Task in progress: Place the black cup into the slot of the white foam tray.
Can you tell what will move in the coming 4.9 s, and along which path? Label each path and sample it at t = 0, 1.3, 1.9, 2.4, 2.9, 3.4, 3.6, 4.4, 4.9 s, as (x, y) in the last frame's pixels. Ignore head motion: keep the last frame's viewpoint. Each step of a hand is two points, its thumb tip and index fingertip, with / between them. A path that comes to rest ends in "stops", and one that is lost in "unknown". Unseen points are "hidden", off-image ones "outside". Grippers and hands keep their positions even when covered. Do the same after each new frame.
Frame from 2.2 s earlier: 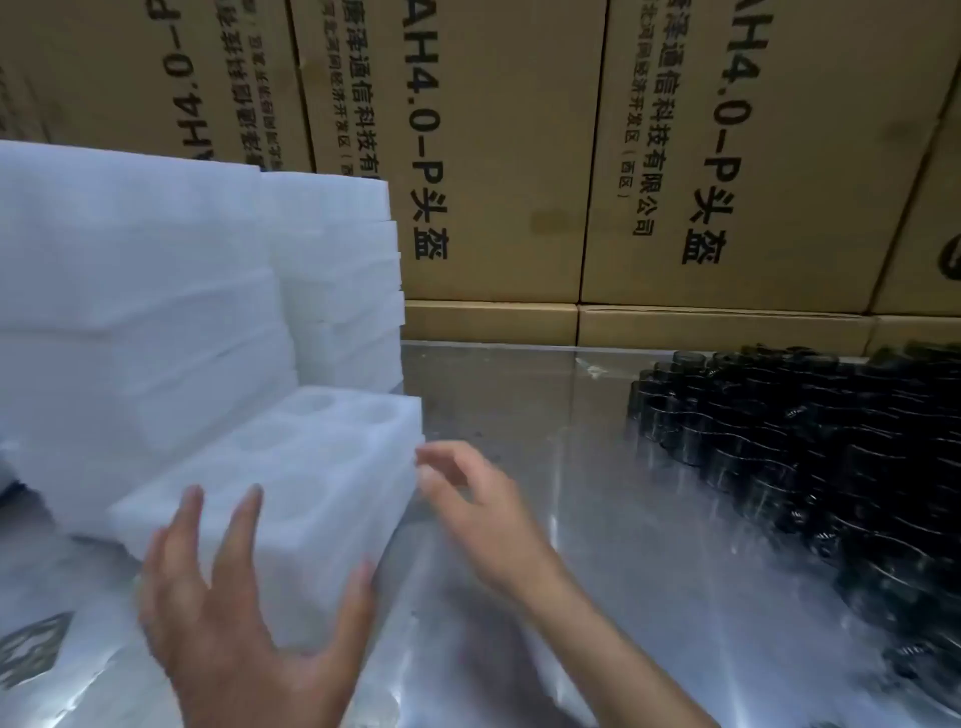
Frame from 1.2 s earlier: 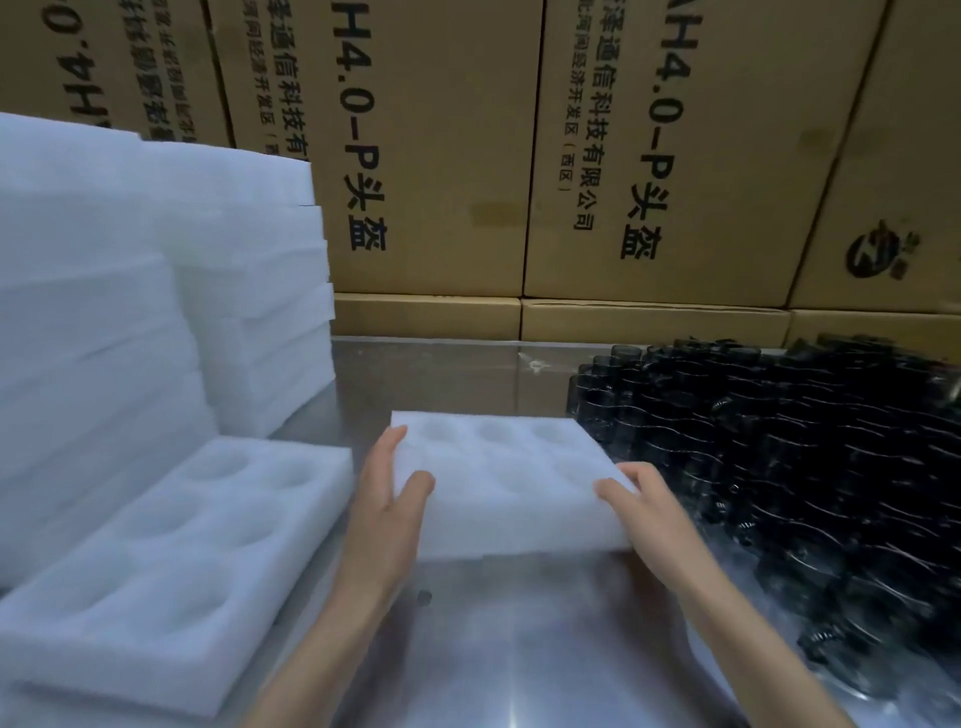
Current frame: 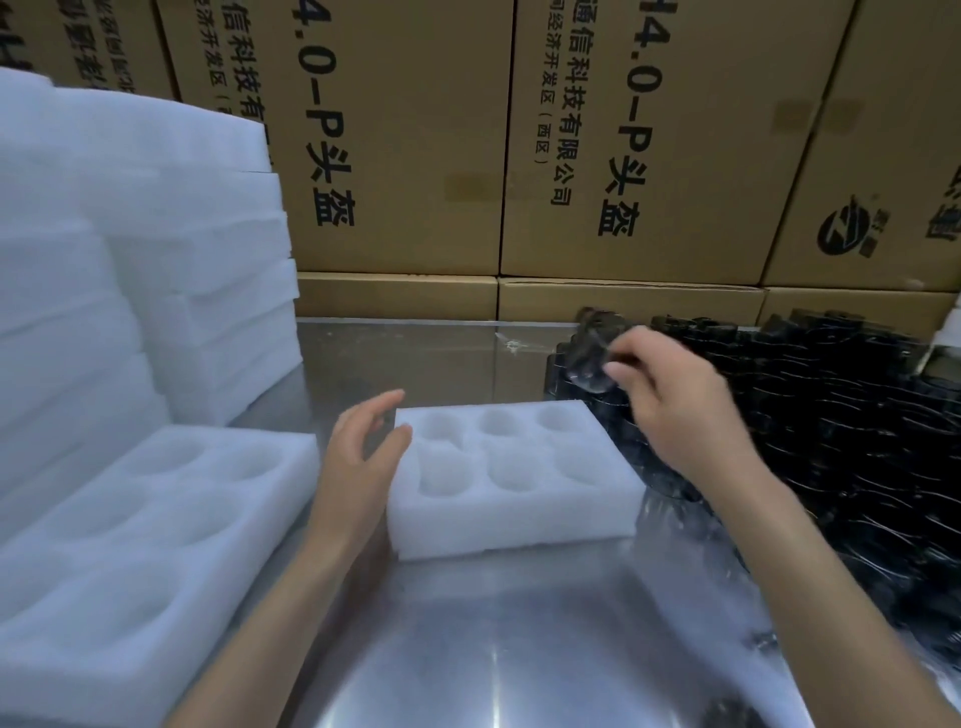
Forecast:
black glass cup: (596, 351) (451, 408) (443, 420) stops
black glass cup: hidden hidden hidden hidden hidden (648, 307) (519, 373) (503, 412) (503, 417)
left hand: (403, 421)/(406, 387) (415, 400)/(435, 383) (406, 420)/(441, 395) (413, 429)/(438, 404) (409, 434)/(431, 414) (412, 437)/(432, 417) (411, 438)/(432, 417) (450, 417)/(472, 370) (486, 447)/(506, 419)
right hand: (610, 357)/(607, 363) (440, 416)/(431, 367) (468, 430)/(445, 388) (489, 396)/(477, 382) (681, 372)/(696, 382) (656, 303)/(657, 309) (526, 374)/(519, 379) (546, 390)/(512, 364) (530, 431)/(501, 417)

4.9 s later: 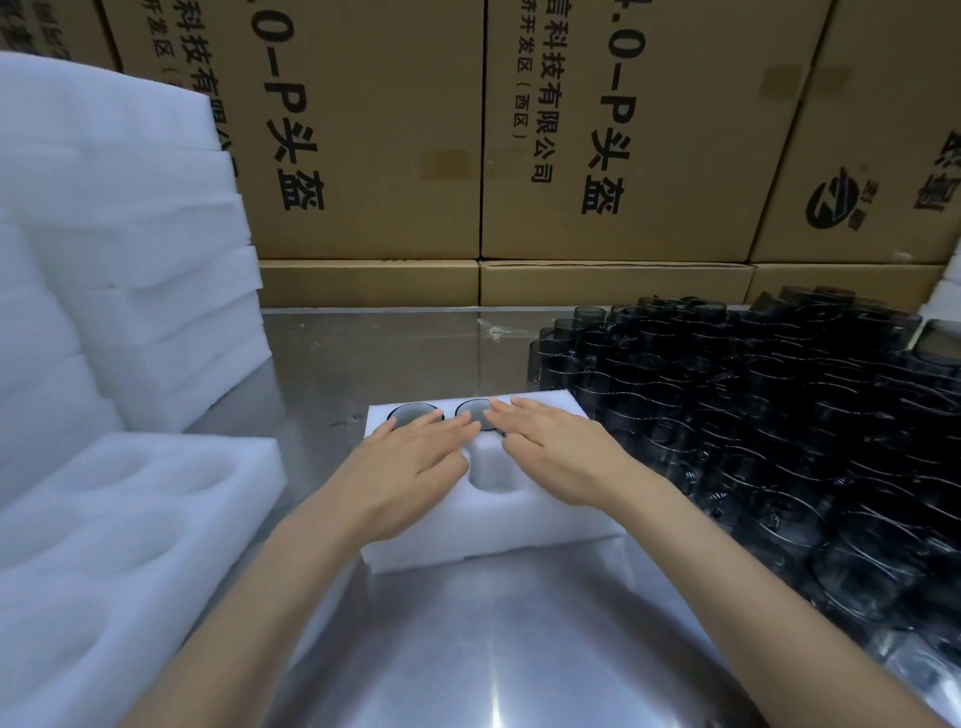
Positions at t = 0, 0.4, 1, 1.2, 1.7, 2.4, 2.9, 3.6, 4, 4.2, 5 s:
black glass cup: hidden hidden hidden hidden (561, 371) (550, 411) (548, 414) (544, 431) stops
black glass cup: hidden hidden hidden hidden hidden hidden hidden hidden (440, 436) (376, 478) (399, 485)
left hand: (460, 448)/(483, 415) (423, 412)/(453, 405) (454, 447)/(474, 453) (455, 455)/(473, 454) (454, 459)/(471, 457) (472, 438)/(489, 433) (527, 439)/(534, 404) (340, 399)/(374, 401) (438, 463)/(397, 369) (432, 483)/(400, 406) (447, 525)/(408, 407)
right hand: (509, 427)/(479, 412) (645, 358)/(654, 332) (689, 401)/(734, 373) (688, 379)/(738, 365) (561, 363)/(567, 366) (580, 357)/(557, 352) (561, 424)/(540, 401) (659, 415)/(657, 415) (474, 447)/(462, 439) (408, 466)/(414, 455) (393, 481)/(405, 395)

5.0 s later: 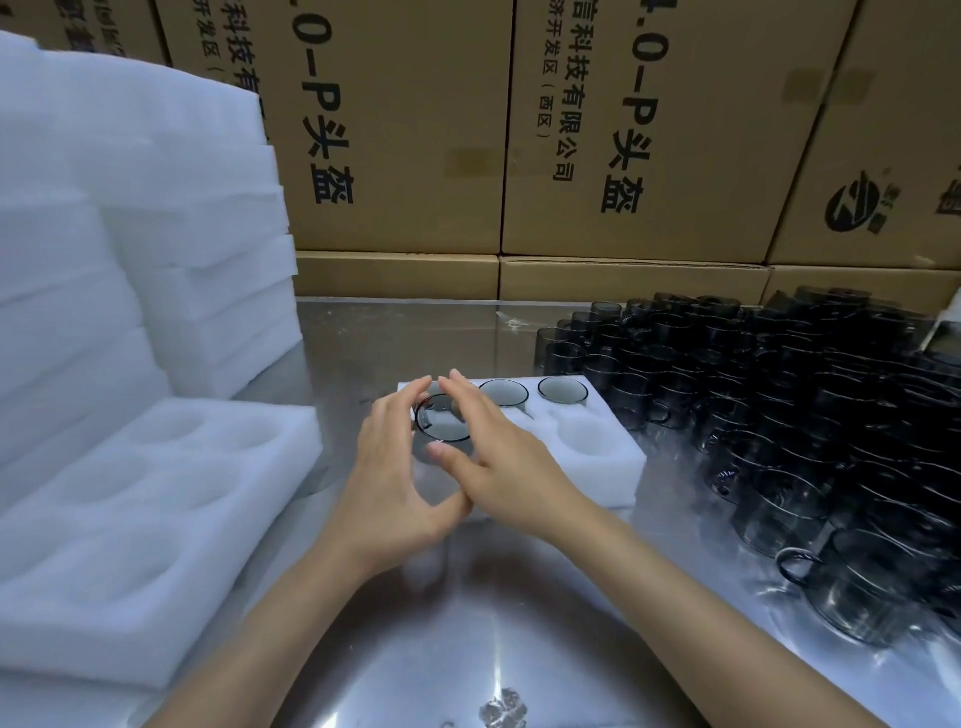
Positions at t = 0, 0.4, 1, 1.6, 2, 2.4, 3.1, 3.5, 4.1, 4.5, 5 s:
black glass cup: (443, 428) (442, 440) (426, 447) stops
black glass cup: hidden hidden hidden hidden (677, 454) (657, 429) (532, 430) (503, 426) (499, 433) (503, 442) (506, 450)
left hand: (475, 480)/(440, 377) (452, 496)/(439, 392) (441, 486)/(447, 437) (455, 486)/(432, 469) (445, 489)/(414, 473) (442, 490)/(411, 475) (481, 502)/(499, 435) (475, 494)/(460, 404) (479, 505)/(472, 414) (489, 513)/(489, 427) (477, 532)/(483, 457)
right hand: (424, 444)/(436, 369) (454, 449)/(447, 387) (624, 374)/(619, 363) (689, 433)/(725, 426) (679, 425)/(662, 396) (629, 414)/(659, 388) (502, 401)/(511, 386) (460, 430)/(519, 403) (449, 445)/(525, 422) (480, 498)/(496, 406) (512, 472)/(511, 419)

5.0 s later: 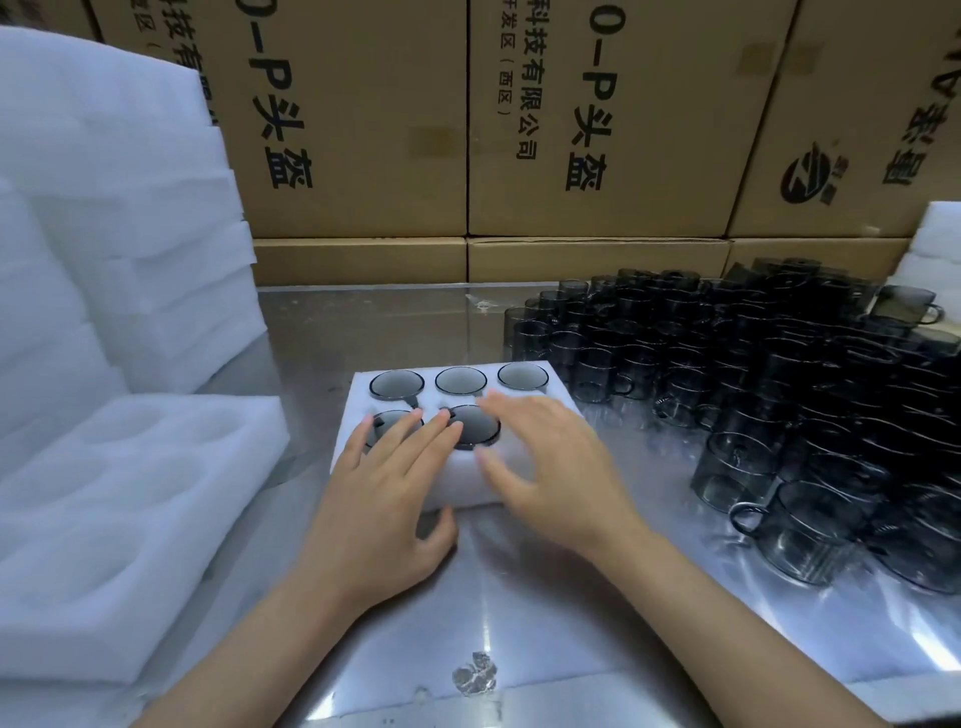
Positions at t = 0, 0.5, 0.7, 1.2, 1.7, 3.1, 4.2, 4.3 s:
black glass cup: hidden hidden hidden (635, 389) (541, 401) (538, 423) hidden hidden
left hand: (446, 508)/(450, 435) (454, 497)/(459, 433) (452, 495)/(458, 442) (449, 494)/(456, 445) (448, 494)/(455, 444) (513, 532)/(499, 428) unknown
right hand: (477, 447)/(476, 396) (625, 422)/(637, 397) (628, 418)/(603, 377) (597, 385)/(640, 363) (486, 401)/(516, 374) (509, 440)/(510, 393) unknown

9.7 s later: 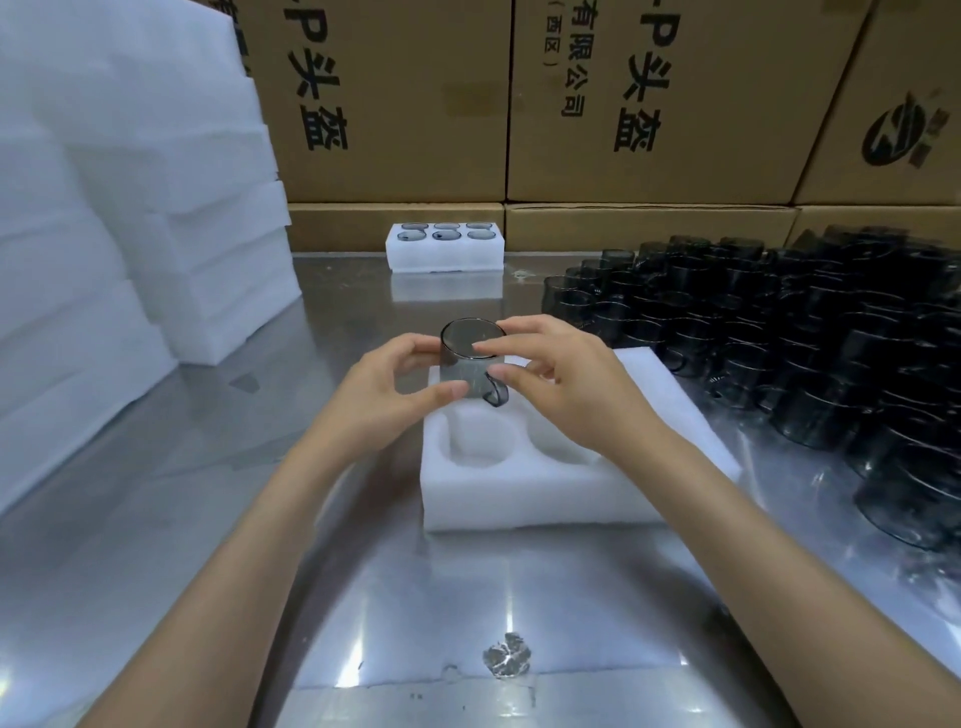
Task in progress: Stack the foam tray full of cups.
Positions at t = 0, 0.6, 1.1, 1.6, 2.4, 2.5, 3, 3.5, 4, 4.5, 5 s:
white foam tray: (563, 444) (563, 444) (563, 444) (573, 435) (547, 446) (550, 446) (550, 446) (550, 446) (550, 446) (523, 432) (521, 436)
black glass cup: (473, 357) (472, 378) (475, 379) (476, 378) (460, 381) (461, 380) (461, 380) (461, 380) (461, 380) (436, 375) (436, 375)
black glass cup: hidden hidden hidden (661, 355) (565, 334) (549, 350) (533, 367) (529, 377) (533, 378) (507, 370) (506, 370)
black glass cup: hidden hidden hidden hidden hidden hidden hidden hidden hidden (693, 339) (582, 346)
left hand: (465, 388)/(455, 352) (443, 385)/(452, 364) (431, 367)/(451, 359) (452, 419)/(485, 393) (441, 418)/(485, 354) (442, 418)/(487, 359) (473, 414)/(513, 348) (496, 434)/(532, 374) (469, 430)/(494, 371) (435, 418)/(466, 373) (434, 418)/(466, 374)
right hand: (492, 365)/(471, 346) (510, 376)/(478, 352) (624, 288)/(593, 298) (656, 349)/(643, 333) (545, 322)/(555, 304) (523, 349)/(530, 322) (520, 367)/(498, 327) (549, 382)/(518, 360) (704, 347)/(728, 333) (680, 310)/(681, 323) (570, 345)/(576, 360)

